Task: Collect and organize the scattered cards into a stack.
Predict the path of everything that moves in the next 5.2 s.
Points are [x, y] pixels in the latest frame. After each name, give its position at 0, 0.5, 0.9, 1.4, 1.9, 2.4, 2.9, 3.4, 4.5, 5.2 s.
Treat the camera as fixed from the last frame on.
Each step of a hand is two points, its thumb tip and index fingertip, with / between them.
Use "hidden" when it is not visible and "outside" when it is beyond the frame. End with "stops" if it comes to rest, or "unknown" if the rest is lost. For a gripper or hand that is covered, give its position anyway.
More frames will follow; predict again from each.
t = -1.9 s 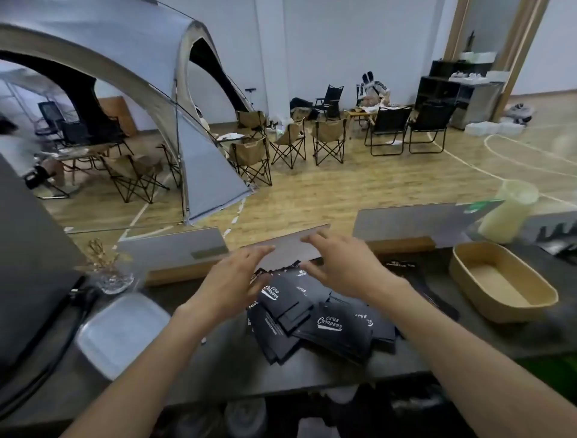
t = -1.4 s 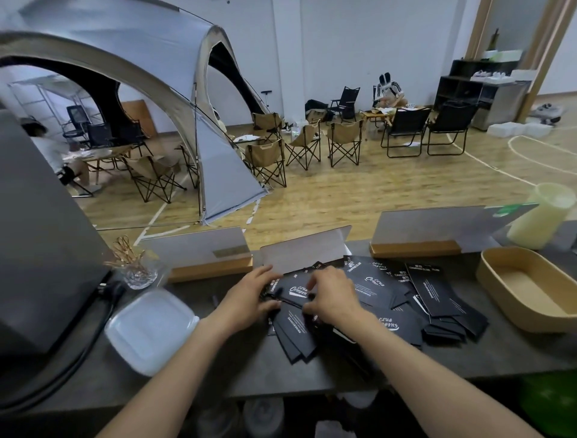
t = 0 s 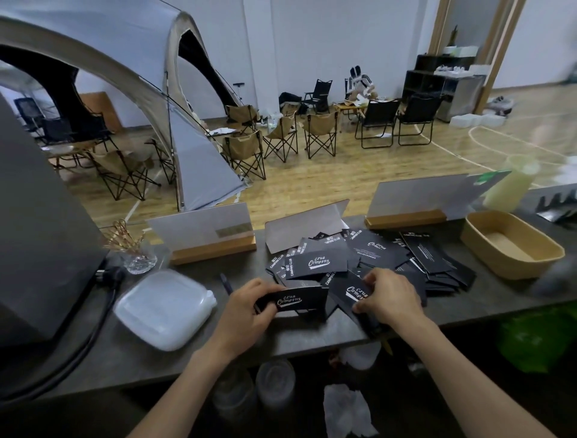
stack of black cards: [293, 300] [304, 303] [290, 311] [278, 331] [269, 321] [271, 307] [271, 306] [278, 310] [284, 311] [296, 304]
small bunch of black cards: [353, 294] [373, 270] [296, 285] [281, 296] [272, 298] hidden hidden hidden hidden hidden
black card with white logo: hidden hidden hidden hidden hidden [308, 280] hidden hidden [290, 289] hidden
left hand: [273, 304]/[287, 290] [284, 306]/[298, 288] [276, 309]/[262, 262] [261, 318]/[250, 273] [250, 309]/[245, 279] [255, 319]/[258, 297] [244, 330]/[253, 302] [242, 325]/[245, 277] [259, 318]/[257, 273] [271, 312]/[284, 280]
right hand: [352, 310]/[365, 280] [379, 279]/[381, 269] [312, 289]/[303, 274] [286, 304]/[287, 283] [286, 317]/[278, 292] [284, 304]/[286, 281] [291, 298]/[283, 281] [291, 295]/[283, 294] [319, 280]/[312, 280] [325, 270]/[333, 257]

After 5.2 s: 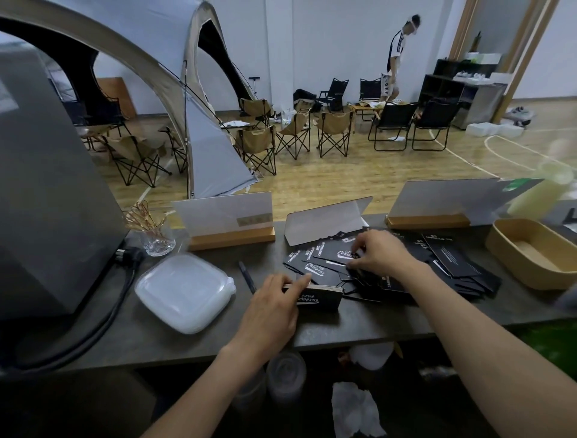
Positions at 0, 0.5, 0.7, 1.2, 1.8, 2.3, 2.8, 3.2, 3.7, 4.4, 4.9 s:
stack of black cards: [316, 297] [316, 297] [320, 302] [349, 305] [388, 305] [389, 302] [388, 304] [360, 306] [355, 300] stops
black card with white logo: [343, 253] [320, 274] [320, 291] hidden hidden hidden hidden hidden hidden hidden hidden
black card with white logo: [427, 284] [427, 284] [427, 284] [427, 284] [408, 281] hidden hidden hidden hidden hidden hidden
black card with white logo: hidden hidden hidden [352, 259] [352, 259] [352, 259] [352, 259] [331, 254] [335, 256] [332, 232] hidden
black card with white logo: hidden hidden hidden hidden hidden hidden hidden hidden [353, 256] [353, 256] [337, 258]
left hand: [291, 304]/[307, 273] [293, 298]/[293, 257] [293, 304]/[304, 273] [323, 309]/[347, 280] [361, 312]/[373, 270] [375, 313]/[376, 274] [373, 321]/[374, 299] [339, 325]/[338, 305] [336, 315]/[333, 297] [337, 312]/[336, 291] [339, 310]/[336, 284]
right hand: [347, 266]/[354, 253] [335, 273]/[326, 267] [336, 293]/[322, 289] [411, 255]/[407, 243] [422, 287]/[418, 282] [404, 286]/[391, 279] [399, 270]/[391, 274] [333, 268]/[340, 260] [338, 274]/[341, 238] [343, 226]/[345, 233] [324, 272]/[323, 251]

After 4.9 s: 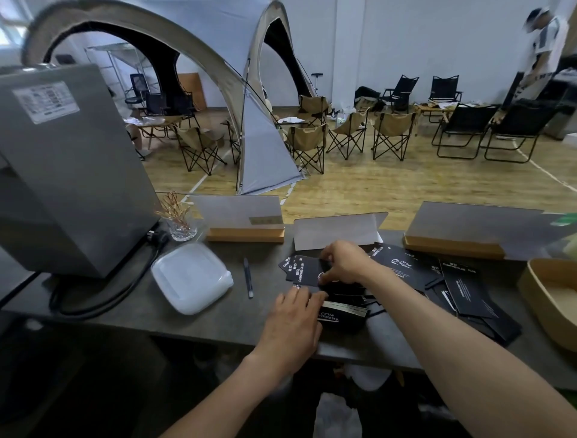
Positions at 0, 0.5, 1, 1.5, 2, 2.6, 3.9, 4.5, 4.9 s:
stack of black cards: [339, 314] [334, 315] [334, 314] [327, 319] [322, 319] [339, 321] [388, 323] [392, 323] [393, 323]
black card with white logo: [314, 272] [333, 297] hidden hidden hidden hidden hidden hidden hidden
black card with white logo: hidden [306, 272] [306, 272] [300, 267] [315, 299] hidden hidden hidden hidden
black card with white text: [400, 266] [400, 266] [400, 266] [400, 266] [400, 266] [390, 261] [378, 282] hidden hidden
black card with white logo: hidden hidden hidden hidden hidden hidden [399, 272] [392, 275] [387, 300]
left hand: [318, 323]/[323, 296] [311, 329]/[310, 280] [324, 327]/[326, 293] [308, 330]/[309, 313] [299, 336]/[294, 280] [320, 330]/[330, 301] [363, 333]/[368, 300] [364, 334]/[386, 299] [364, 342]/[390, 294]
right hand: [318, 282]/[323, 261] [332, 301]/[323, 297] [344, 305]/[337, 293] [301, 284]/[312, 265] [321, 300]/[317, 292] [381, 269]/[381, 247] [415, 285]/[412, 280] [404, 284]/[414, 273] [404, 302]/[397, 296]

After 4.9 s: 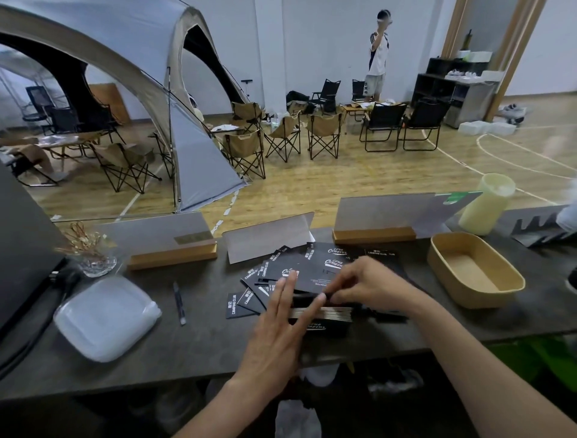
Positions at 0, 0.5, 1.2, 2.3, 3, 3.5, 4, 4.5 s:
stack of black cards: [325, 320] [321, 321] [314, 321] [304, 322] [306, 323] [315, 320] [317, 330] [312, 323]
black card with white logo: [326, 263] [313, 277] hidden hidden hidden hidden hidden hidden
black card with white logo: [285, 268] [285, 268] [287, 269] [292, 264] [304, 308] hidden hidden hidden
black card with white logo: hidden hidden hidden hidden [332, 263] [327, 260] [306, 305] hidden
black card with white text: hidden hidden hidden hidden [306, 277] [306, 277] [306, 277] [294, 274]
left hand: [302, 344]/[317, 292] [302, 332]/[313, 304] [286, 338]/[296, 303] [283, 335]/[281, 290] [288, 334]/[294, 292] [297, 336]/[308, 297] [296, 338]/[297, 291] [289, 345]/[292, 296]
right hand: [331, 297]/[324, 293] [325, 282]/[322, 276] [296, 269]/[299, 259] [300, 274]/[303, 255] [318, 303]/[323, 310] [337, 265]/[344, 258] [315, 316]/[309, 321] [305, 270]/[299, 265]

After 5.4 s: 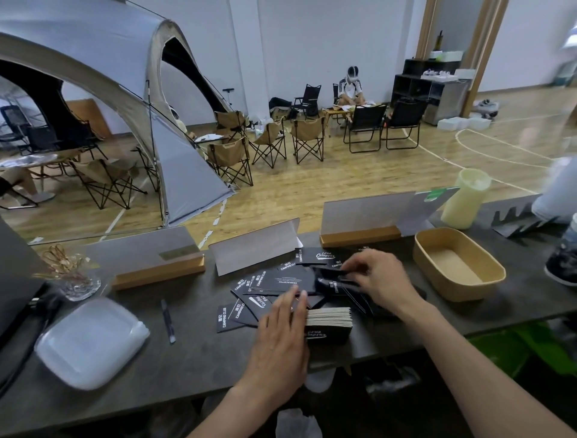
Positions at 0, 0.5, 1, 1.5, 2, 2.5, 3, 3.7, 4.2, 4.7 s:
stack of black cards: [325, 323] [308, 329] [284, 330] [283, 330] [291, 330] stops
black card with white text: [284, 281] [284, 281] [264, 287] [276, 296] hidden hidden hidden hidden hidden hidden
black card with white text: hidden hidden hidden hidden [275, 285] [275, 286] [286, 303] hidden hidden hidden
black card with white print: hidden hidden hidden hidden hidden hidden [271, 280] [270, 286] [284, 317] hidden
left hand: [302, 342]/[302, 290] [290, 351]/[293, 312] [264, 353]/[268, 319] [272, 357]/[251, 294] [278, 348]/[285, 304] [280, 348]/[285, 312] [275, 345]/[259, 294] [279, 351]/[274, 322] [274, 357]/[266, 300] [277, 350]/[274, 321]
right hand: [348, 276]/[343, 269] [289, 287]/[290, 271] [297, 300]/[289, 282] [299, 289]/[294, 288] [320, 258]/[306, 268] [305, 269]/[296, 276] [297, 281]/[294, 282] [289, 294]/[290, 284] [291, 312]/[304, 325] [292, 294]/[297, 299]

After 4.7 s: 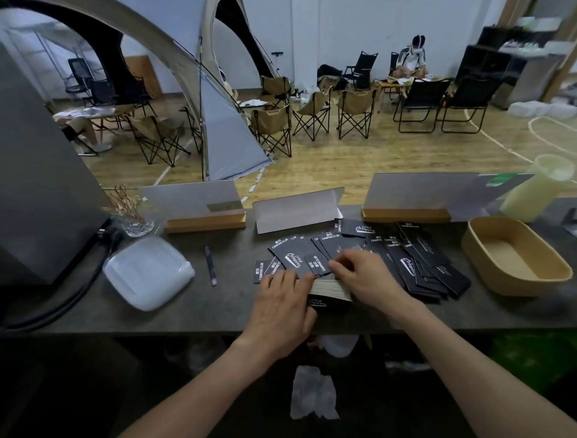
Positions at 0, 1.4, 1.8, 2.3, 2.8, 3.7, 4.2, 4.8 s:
stack of black cards: [325, 293] [325, 296] [325, 296] [322, 296] [316, 293] [315, 291] [315, 293] [311, 296]
black card with white logo: [316, 260] [310, 259] [329, 262] hidden hidden hidden hidden hidden
black card with white print: hidden hidden hidden hidden [339, 255] [334, 275] hidden hidden
left hand: [310, 306]/[309, 281] [311, 314]/[326, 270] [310, 314]/[319, 264] [305, 315]/[315, 279] [300, 312]/[308, 274] [297, 311]/[302, 257] [300, 316]/[301, 273] [298, 320]/[296, 284]
right hand: [330, 259]/[333, 265] [327, 269]/[327, 260] [342, 253]/[335, 255] [313, 266]/[316, 245] [355, 274]/[329, 245] [306, 255]/[309, 265] [304, 246]/[305, 258] [282, 265]/[302, 251]

